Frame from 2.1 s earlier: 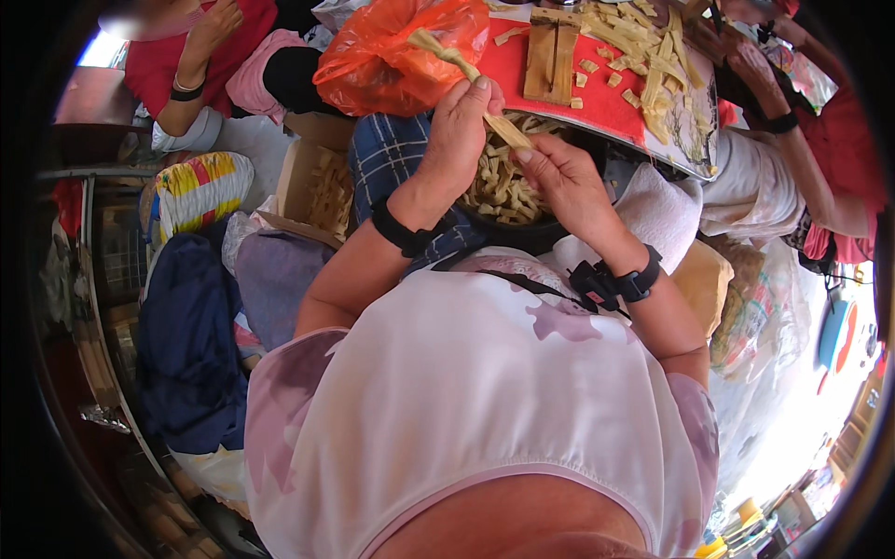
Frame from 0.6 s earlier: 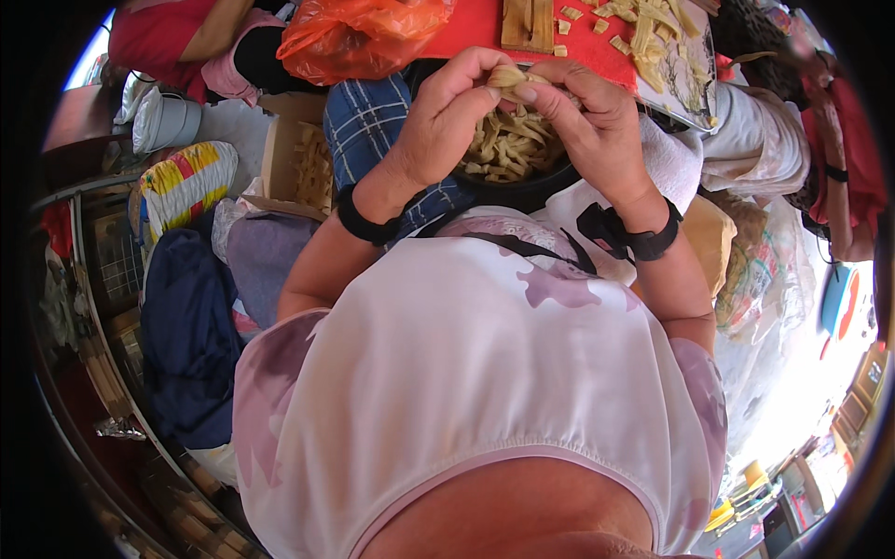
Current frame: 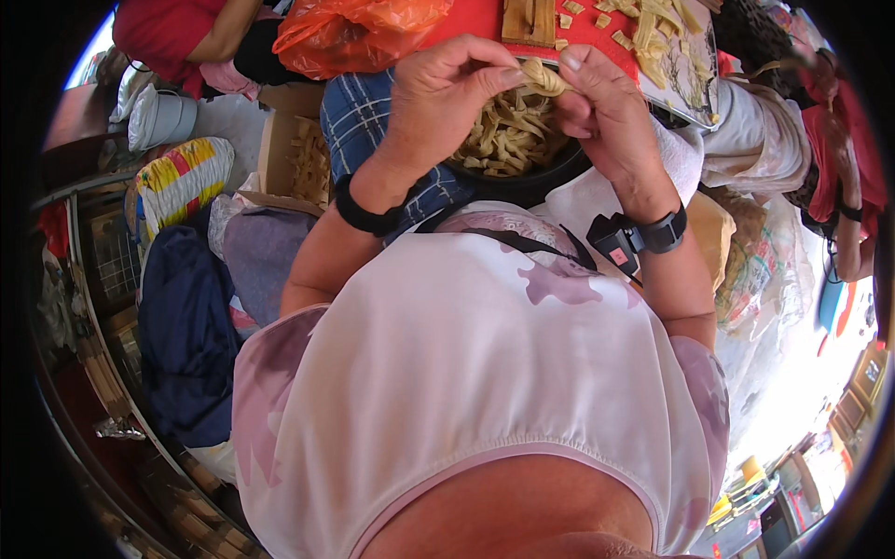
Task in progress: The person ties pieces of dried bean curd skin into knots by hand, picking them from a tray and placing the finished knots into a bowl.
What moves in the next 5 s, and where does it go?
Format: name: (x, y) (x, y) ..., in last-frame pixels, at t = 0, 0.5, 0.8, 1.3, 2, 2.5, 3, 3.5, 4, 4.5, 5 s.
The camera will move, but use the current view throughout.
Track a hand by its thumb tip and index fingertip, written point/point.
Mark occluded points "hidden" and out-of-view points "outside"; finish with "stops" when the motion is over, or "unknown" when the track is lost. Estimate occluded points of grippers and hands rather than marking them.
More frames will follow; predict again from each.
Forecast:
short bean curd skin strip: (543, 78) (522, 91) (514, 80) (517, 20) (530, 12) (528, 59) (483, 76) (465, 96) (454, 141) (466, 152) (473, 132)
left hand: (517, 74)/(514, 64) (501, 101)/(520, 74) (494, 78)/(506, 60) (507, 22)/(515, 18) (510, 7)/(504, 8) (478, 43)/(496, 38) (459, 54)/(489, 59) (467, 83)/(489, 88) (479, 158)/(476, 151) (473, 163)/(494, 170) (450, 88)/(504, 103)
right hand: (563, 63)/(562, 69) (518, 95)/(527, 100) (507, 97)/(513, 107) (550, 28)/(548, 43) (555, 12)/(559, 21) (556, 41)/(513, 47) (500, 92)/(483, 103) (475, 103)/(470, 125) (459, 129)/(468, 154) (500, 120)/(495, 167) (487, 137)/(483, 105)

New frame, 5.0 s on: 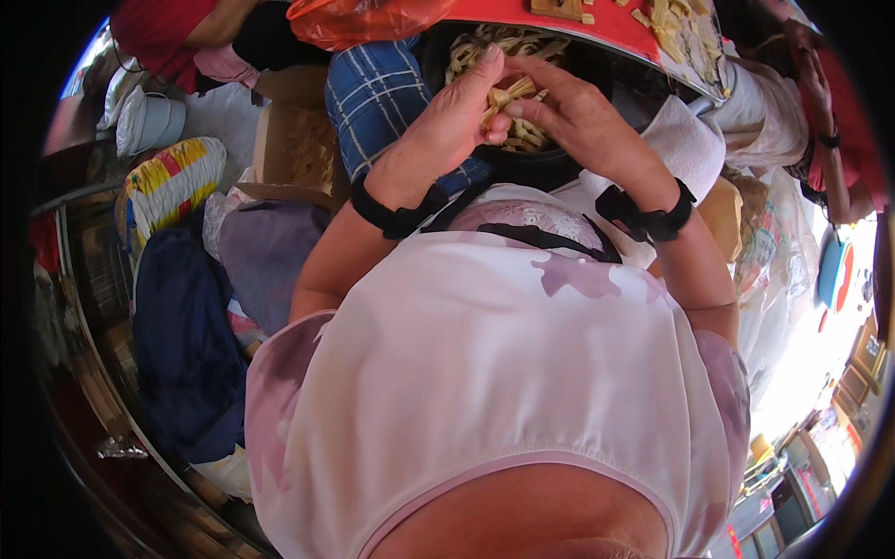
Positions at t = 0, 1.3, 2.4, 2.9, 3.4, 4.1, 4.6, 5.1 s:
long bean curd skin strip: hidden hidden (791, 62) (815, 77) (833, 91) (498, 93) (542, 74) (529, 69)
left hand: (486, 51)/(534, 72) (415, 80)/(376, 93) (483, 90)/(487, 120) (652, 142)/(643, 175) (620, 210)/(627, 218) (496, 66)/(507, 65) (507, 74)/(526, 61) (519, 61)/(532, 55)
right hand: (523, 102)/(515, 72) (529, 96)/(532, 86) unknown

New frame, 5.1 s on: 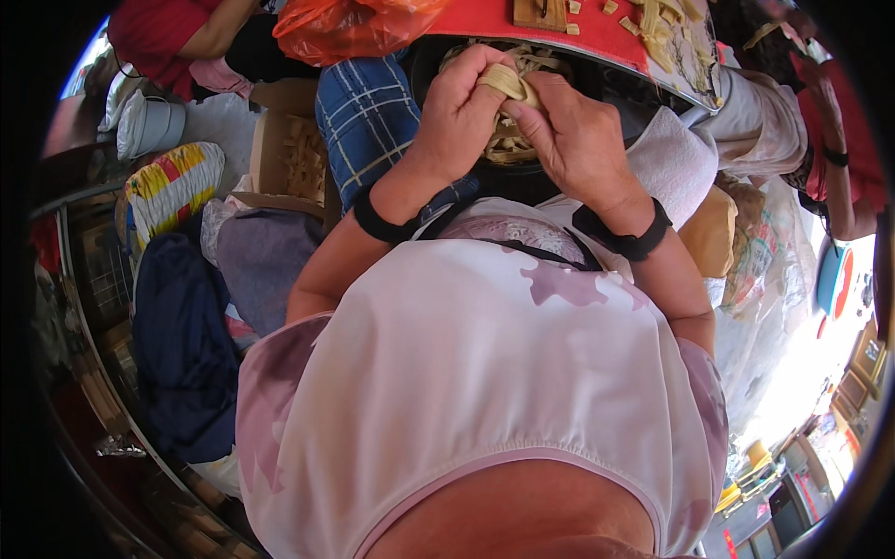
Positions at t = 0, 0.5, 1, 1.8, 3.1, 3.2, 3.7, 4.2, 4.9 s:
long bean curd skin strip: (509, 85) (536, 67) (549, 75) (518, 102) (555, 8) (580, 5) (546, 33) (528, 71) (500, 89)
left hand: (499, 77)/(513, 70) (520, 95)/(520, 68) (476, 54)/(471, 42) (492, 92)/(507, 76) outside outside/(501, 3) (502, 26)/(519, 32) (507, 56)/(507, 64) (499, 52)/(518, 64)
right hand: (509, 110)/(527, 85) (538, 90)/(526, 89) (626, 55)/(590, 72) (519, 106)/(525, 121) (562, 5)/(570, 15) (560, 2)/(565, 2) (524, 36)/(512, 61) (513, 77)/(505, 88) (504, 101)/(500, 77)

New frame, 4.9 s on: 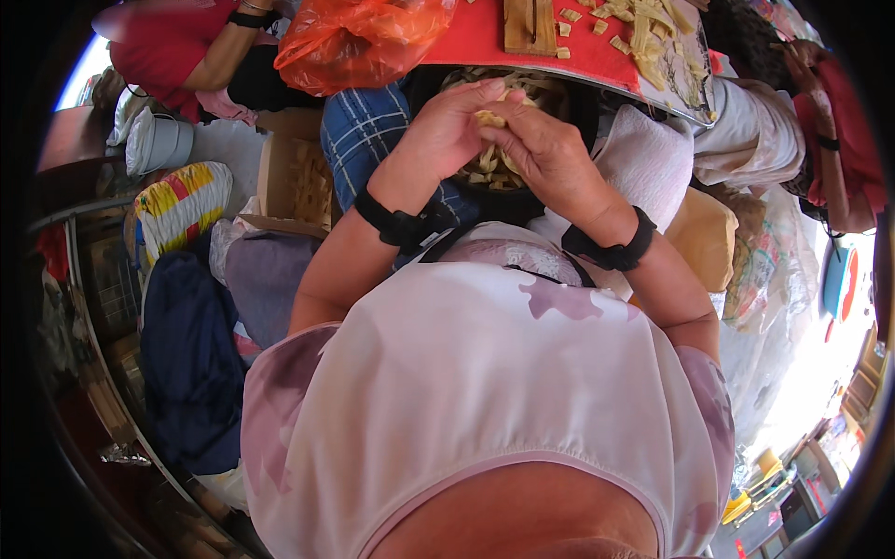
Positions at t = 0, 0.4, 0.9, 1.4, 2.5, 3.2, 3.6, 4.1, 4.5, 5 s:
long bean curd skin strip: (491, 119) (522, 98) (493, 82) (506, 80) (501, 83) (536, 3) (553, 96) (487, 101) (509, 111) (502, 96)
left hand: (490, 81)/(509, 92) (513, 115)/(530, 113) (474, 74)/(497, 60) (493, 87)/(500, 72) (483, 65)/(480, 61) (504, 3)/(507, 5) (493, 43)/(492, 39) (490, 86)/(513, 100) (482, 86)/(495, 65) (495, 74)/(505, 73)
right hand: (495, 132)/(490, 108) (523, 74)/(516, 75) (516, 97)/(508, 97) (526, 98)/(505, 98) (509, 103)/(514, 85) outside/(560, 9) (565, 40)/(574, 41) (497, 99)/(483, 108) (510, 82)/(499, 99) (530, 102)/(513, 94)

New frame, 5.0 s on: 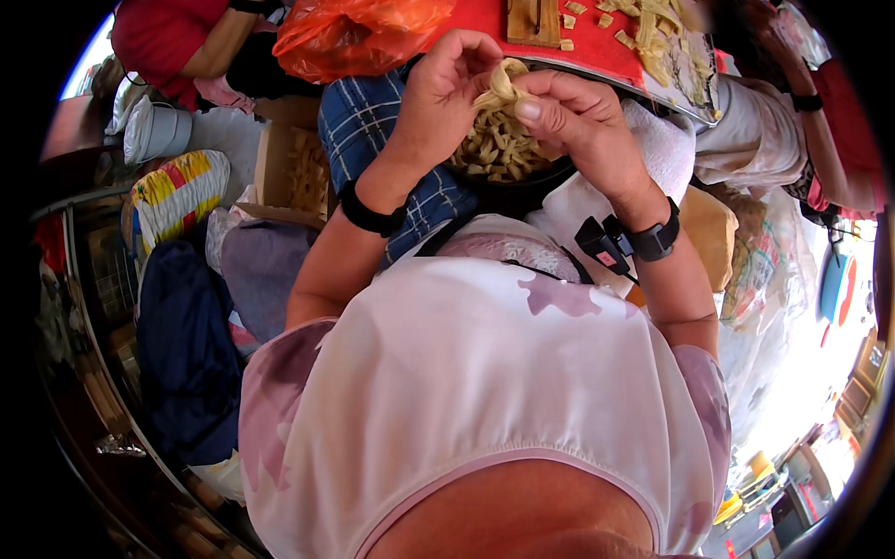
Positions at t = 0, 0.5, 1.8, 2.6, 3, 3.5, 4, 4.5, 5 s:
long bean curd skin strip: (503, 85) (535, 61) outside (486, 95) (517, 71) (490, 97) (522, 92) (551, 80) (542, 93)
left hand: (497, 62)/(507, 62) (483, 50)/(478, 49) outside (480, 60)/(507, 72) (501, 102)/(514, 88) (505, 83)/(508, 82) (514, 96)/(529, 73) (512, 67)/(510, 61) (527, 108)/(537, 80)
right hand: (532, 92)/(515, 83) (619, 43)/(574, 65) outside/(563, 4) (494, 110)/(489, 95) (522, 68)/(521, 73) (519, 124)/(523, 116) (556, 105)/(545, 86) (612, 54)/(571, 69) (557, 82)/(556, 82)

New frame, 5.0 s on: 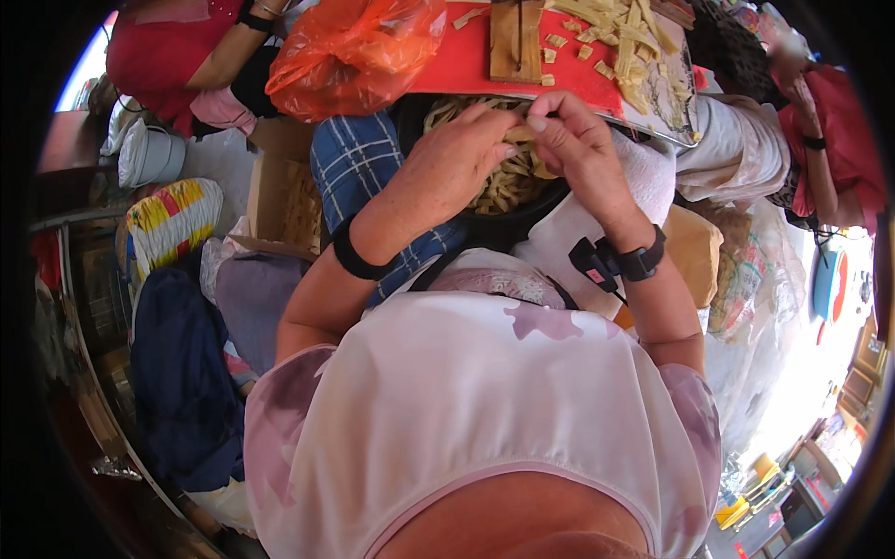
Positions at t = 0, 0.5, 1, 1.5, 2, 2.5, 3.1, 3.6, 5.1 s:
long bean curd skin strip: (523, 134) (504, 98) (522, 32) (558, 128) (669, 153) (629, 174) (520, 138) (525, 134) (520, 139)
left hand: (510, 150)/(518, 121) (484, 84)/(482, 75) (492, 33)/(491, 32) (483, 98)/(481, 78) (518, 157)/(508, 156) (413, 9)/(437, 59) (505, 140)/(528, 156) (514, 163)/(521, 160) (505, 141)/(517, 111)
right hand: (538, 123)/(536, 123) (524, 116)/(529, 101) (547, 33)/(549, 41) (560, 64)/(565, 61) unknown

